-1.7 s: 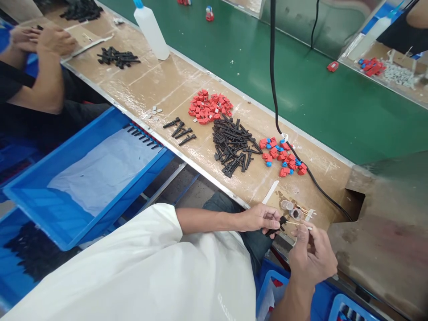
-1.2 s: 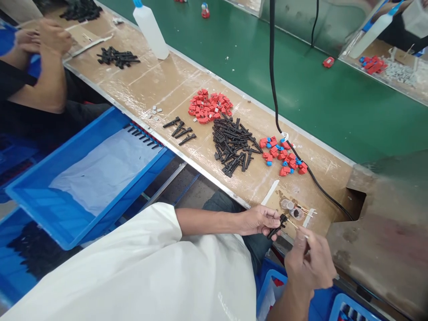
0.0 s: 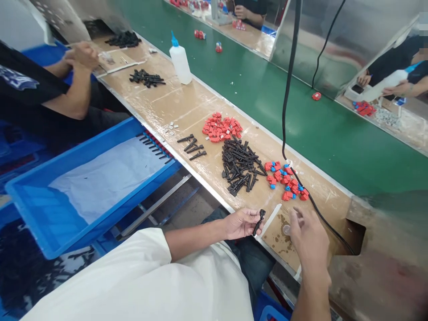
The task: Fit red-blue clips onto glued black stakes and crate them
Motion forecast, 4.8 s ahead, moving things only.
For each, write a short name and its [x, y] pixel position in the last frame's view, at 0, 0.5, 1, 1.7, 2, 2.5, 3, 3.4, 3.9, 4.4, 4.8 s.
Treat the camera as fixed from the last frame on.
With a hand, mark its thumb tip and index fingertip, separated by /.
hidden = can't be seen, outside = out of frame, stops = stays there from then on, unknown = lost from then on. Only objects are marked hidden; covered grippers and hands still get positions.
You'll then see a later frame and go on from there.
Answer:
black plastic stake: [258, 223] [256, 217] [265, 218] [274, 230] [273, 231] [273, 233] [273, 235] [271, 233] [272, 235] [274, 246] [272, 263]
red clip with blue cap: hidden hidden [293, 219] [299, 241] [307, 248] [303, 238] [294, 234] [289, 234] [282, 234] [278, 255] [273, 276]
left hand: [262, 220]/[260, 221] [260, 211]/[258, 215] [267, 214]/[268, 216] [278, 227]/[277, 227] [278, 226]/[275, 227] [278, 230]/[275, 230] [281, 235]/[273, 232] [281, 237]/[271, 230] [279, 244]/[267, 235] [278, 257]/[271, 250] [264, 295]/[270, 274]
right hand: [294, 213]/[294, 209] [284, 198]/[284, 201] [301, 219]/[289, 212] [310, 247]/[301, 236] [305, 261]/[310, 241] [304, 242]/[298, 233] [296, 238]/[290, 232] [288, 235]/[288, 230] [281, 236]/[282, 233] [273, 263]/[279, 244] [263, 275]/[272, 260]

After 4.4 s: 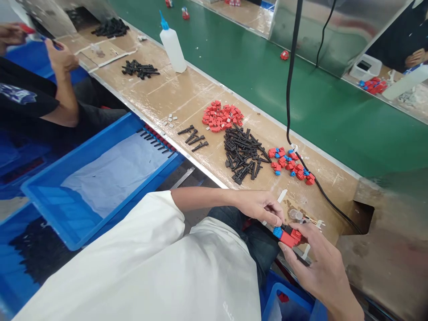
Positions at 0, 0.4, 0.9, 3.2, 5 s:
black plastic stake: [284, 228] [282, 242] [293, 231] outside outside
red clip with blue cap: [288, 236] [285, 256] [304, 253] outside outside
left hand: [289, 237]/[280, 232] [277, 272]/[281, 254] [288, 249]/[304, 229] outside outside
right hand: [283, 244]/[288, 227] [274, 255]/[283, 240] [304, 253]/[288, 246] outside unknown

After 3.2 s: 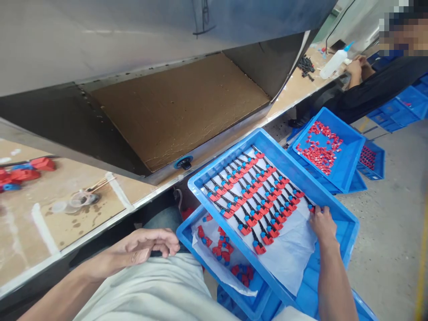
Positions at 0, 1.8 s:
left hand: [145, 253]/[174, 242] [138, 268]/[167, 258]
right hand: [312, 213]/[314, 209] [364, 252]/[364, 245]

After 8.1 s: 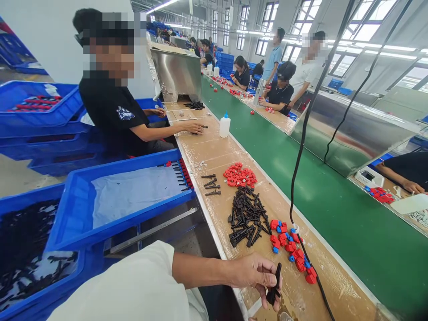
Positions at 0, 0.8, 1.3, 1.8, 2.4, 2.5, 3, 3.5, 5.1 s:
black plastic stake: [275, 284] [270, 290] [262, 289] [263, 284] [264, 284] [264, 283] [262, 285] [261, 287] [263, 296]
left hand: [275, 284]/[277, 290] [271, 292]/[269, 300] [265, 293]/[261, 292] [264, 288]/[262, 289] [266, 285]/[264, 289] [266, 285]/[263, 289] [265, 288]/[262, 291] [264, 290]/[261, 293] [263, 298]/[263, 302]

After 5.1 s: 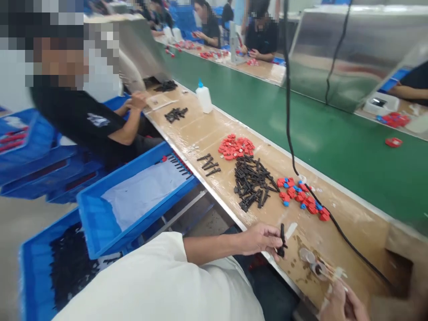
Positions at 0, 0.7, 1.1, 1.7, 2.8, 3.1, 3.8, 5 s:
wooden cotton swab: hidden [337, 282] [322, 305] [312, 295] [297, 287] [300, 286] [330, 309] hidden
black plastic stake: [282, 241] [287, 252] [297, 261] [295, 261] [291, 255] [291, 254] [290, 254] [265, 234]
left hand: [280, 243]/[283, 245] [292, 257]/[288, 257] [300, 266]/[299, 268] [300, 272]/[295, 272] [298, 264]/[291, 267] [295, 261]/[292, 265] [293, 259]/[294, 263] [264, 237]/[265, 236]

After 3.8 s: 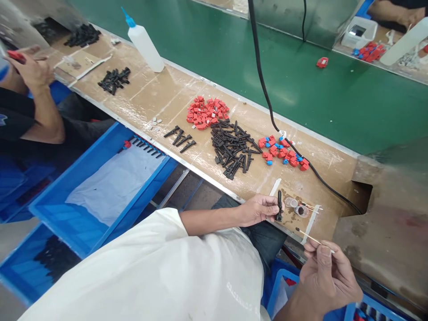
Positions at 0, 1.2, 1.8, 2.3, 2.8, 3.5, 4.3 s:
black plastic stake: [279, 206] [253, 194] [248, 200] [264, 197] [267, 205] [267, 201] [273, 201]
red clip with blue cap: hidden hidden [263, 179] [284, 210] [285, 214] [304, 223] [282, 221]
left hand: [281, 210]/[283, 212] [252, 197]/[255, 196] [247, 206]/[246, 197] [265, 200]/[268, 201] [270, 210]/[270, 210] [268, 203]/[267, 205] [277, 207]/[268, 208]
right hand: [321, 243]/[322, 241] [268, 164]/[269, 157] [260, 183]/[268, 173] [287, 213]/[288, 202] [288, 217]/[289, 204] [302, 229]/[298, 218] [286, 220]/[287, 207]

